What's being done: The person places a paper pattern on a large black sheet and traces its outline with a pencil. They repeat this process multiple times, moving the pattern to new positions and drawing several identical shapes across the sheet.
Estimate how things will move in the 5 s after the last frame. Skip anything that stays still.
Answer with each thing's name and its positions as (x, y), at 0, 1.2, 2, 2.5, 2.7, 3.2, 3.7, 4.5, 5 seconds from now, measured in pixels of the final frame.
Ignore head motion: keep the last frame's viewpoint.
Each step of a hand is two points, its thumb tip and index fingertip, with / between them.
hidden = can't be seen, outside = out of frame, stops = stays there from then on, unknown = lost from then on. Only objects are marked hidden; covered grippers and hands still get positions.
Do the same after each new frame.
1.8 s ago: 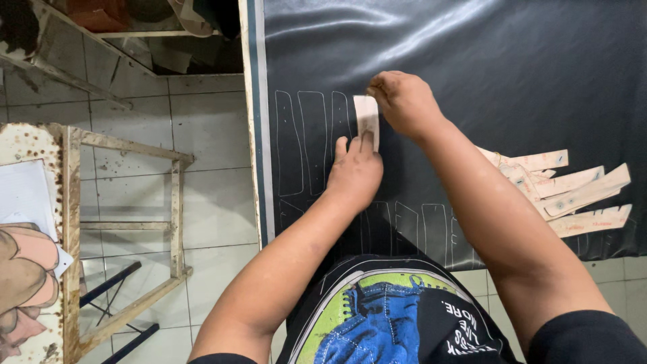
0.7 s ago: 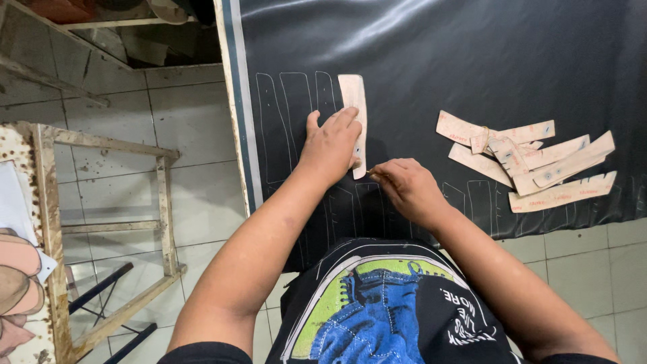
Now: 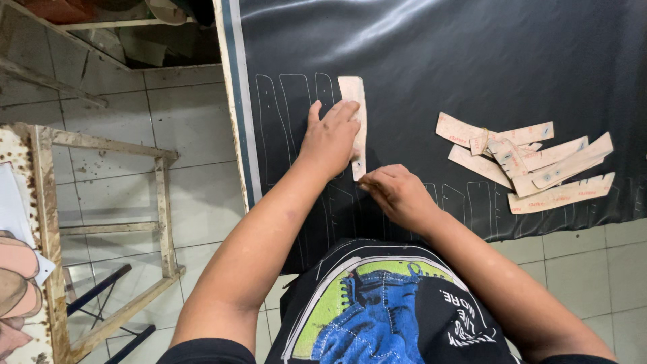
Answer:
tapered beige paper pattern: (358, 127) (356, 127) (325, 103) (387, 140) (380, 138) (381, 128) stops
thin marking pencil: (363, 182) (369, 163) (401, 147) (419, 137) (413, 139) (400, 144) stops
left hand: (356, 153)/(358, 127) (353, 140)/(355, 128) (324, 127)/(310, 114) (377, 129)/(377, 125) (371, 133)/(373, 118) (371, 163)/(371, 123) stops
right hand: (365, 188)/(364, 182) (370, 169)/(370, 163) (447, 128)/(454, 112) (404, 148)/(393, 149) (395, 153)/(392, 150) (390, 150)/(392, 134) (391, 155)/(390, 133) (391, 161)/(390, 133) (391, 162)/(389, 134)

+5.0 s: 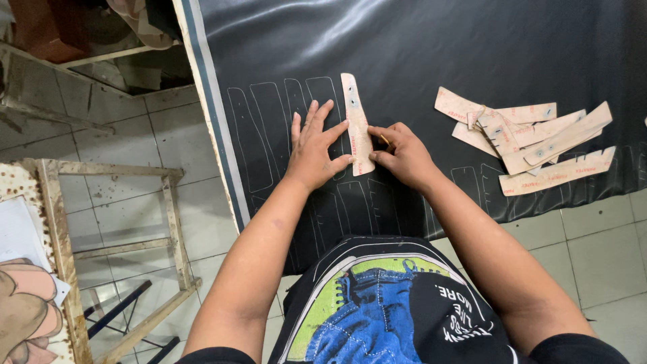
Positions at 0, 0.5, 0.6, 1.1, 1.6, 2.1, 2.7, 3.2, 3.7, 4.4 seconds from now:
thin marking pencil: (384, 140) (383, 140) (381, 140) (351, 119) (345, 82) (345, 67) (379, 145) (382, 169) (360, 178) (377, 95)
left hand: (353, 162)/(348, 124) (352, 161)/(350, 129) (353, 162)/(356, 141) (373, 161)/(362, 136) (370, 155)/(366, 142) (366, 154)/(365, 145) (363, 154)/(365, 143) (361, 160)/(361, 134) (358, 155)/(363, 123) (357, 142)/(358, 129)
right hand: (373, 157)/(369, 129) (374, 157)/(370, 130) (373, 153)/(369, 128) (350, 121)/(350, 118) (345, 88)/(346, 83) (345, 68)/(347, 64) (382, 147)/(380, 141) (386, 173)/(384, 167) (365, 185)/(362, 178) (373, 98)/(374, 95)

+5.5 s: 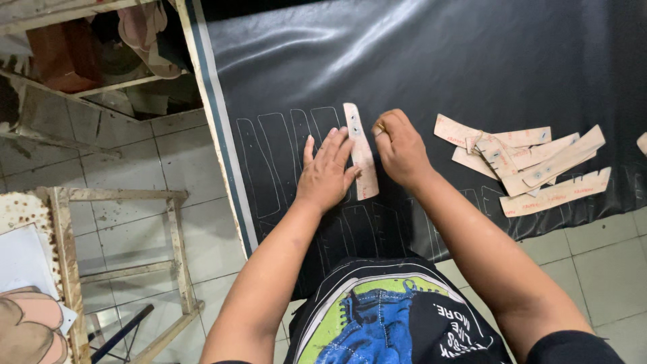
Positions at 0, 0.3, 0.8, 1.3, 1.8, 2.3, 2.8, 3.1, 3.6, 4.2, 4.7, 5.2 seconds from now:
tapered beige paper pattern: (361, 151) (361, 147) (369, 146) (388, 148) (384, 148) (382, 145) stops
thin marking pencil: (380, 127) (386, 134) (395, 145) (400, 131) hidden hidden hidden hidden hidden hidden (402, 131) (375, 141)
left hand: (358, 168)/(353, 142) (342, 163)/(343, 137) (338, 161)/(340, 136) (342, 162)/(342, 139) (384, 181)/(368, 140) (384, 182)/(371, 138) (382, 181)/(372, 138) (382, 180)/(372, 137) (382, 180)/(372, 137) (382, 179)/(378, 147) (388, 179)/(379, 154) (392, 182)/(379, 168)
right hand: (375, 131)/(374, 126) (357, 169)/(377, 139) (384, 154)/(391, 150) (394, 139)/(396, 125) (404, 162)/(399, 144) (399, 176)/(395, 146) (397, 179)/(395, 147) (397, 178)/(395, 147) (397, 178)/(395, 147) (398, 178)/(395, 148) (400, 141)/(396, 134) (374, 145)/(375, 141)

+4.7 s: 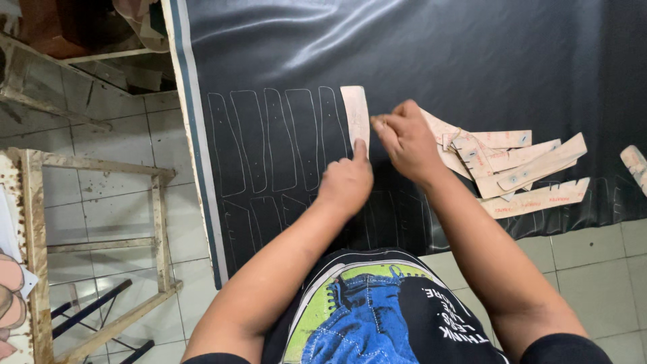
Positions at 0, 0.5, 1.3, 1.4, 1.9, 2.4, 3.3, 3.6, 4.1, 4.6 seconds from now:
thin marking pencil: (377, 120) (349, 129) (344, 81) (344, 81) (369, 85) (377, 171) (366, 185) (358, 146) (370, 155) (374, 168)
left hand: (362, 171)/(356, 144) (369, 175)/(358, 160) (362, 166)/(362, 154) (361, 166)/(362, 154) (358, 164)/(363, 140) (361, 169)/(361, 152) (357, 157)/(361, 145) (350, 142)/(358, 143) (355, 148)/(359, 141) (353, 150)/(359, 141)
right hand: (373, 131)/(371, 124) (347, 132)/(350, 129) (343, 81)/(345, 79) (344, 82)/(346, 79) (369, 87)/(370, 84) (380, 177)/(378, 172) (367, 190)/(367, 184) (362, 153)/(359, 147) (372, 159)/(372, 153) (375, 172)/(374, 167)

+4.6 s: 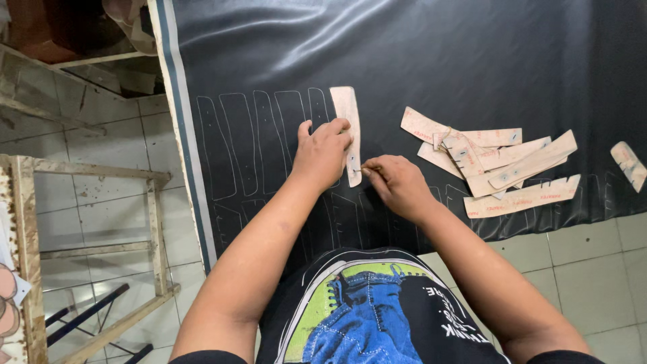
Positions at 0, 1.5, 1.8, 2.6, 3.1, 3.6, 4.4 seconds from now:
tapered beige paper pattern: (351, 135) (341, 116) (370, 147) (375, 137) stops
thin marking pencil: (365, 169) hidden hidden (401, 149) (402, 154) stops
left hand: (344, 151)/(350, 142) (334, 142)/(324, 125) (360, 141)/(361, 137) (367, 174)/(364, 132) (367, 174)/(365, 134) stops
right hand: (366, 173)/(365, 167) (450, 124)/(458, 114) (396, 148)/(386, 154) (387, 153)/(389, 144) (388, 162)/(388, 146) stops

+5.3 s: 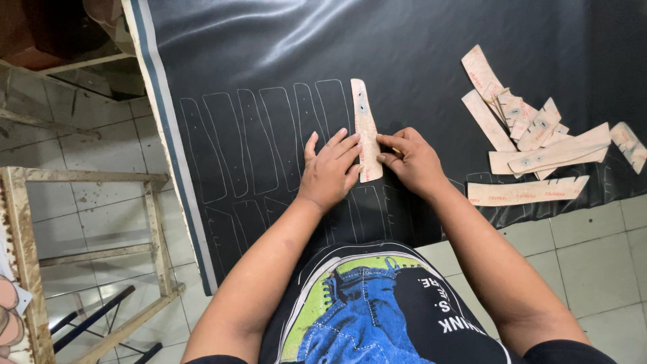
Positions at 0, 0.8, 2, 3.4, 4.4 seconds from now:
thin marking pencil: (395, 151) (356, 129) (375, 97) (371, 183) (373, 94)
left hand: (359, 167)/(362, 147) (376, 167)/(368, 154) (368, 163)/(371, 157) (356, 146)/(365, 144) (365, 157)/(362, 144)
right hand: (381, 156)/(379, 137) (353, 132)/(360, 131) (375, 98)/(376, 94) (371, 188)/(372, 182) (375, 94)/(376, 90)

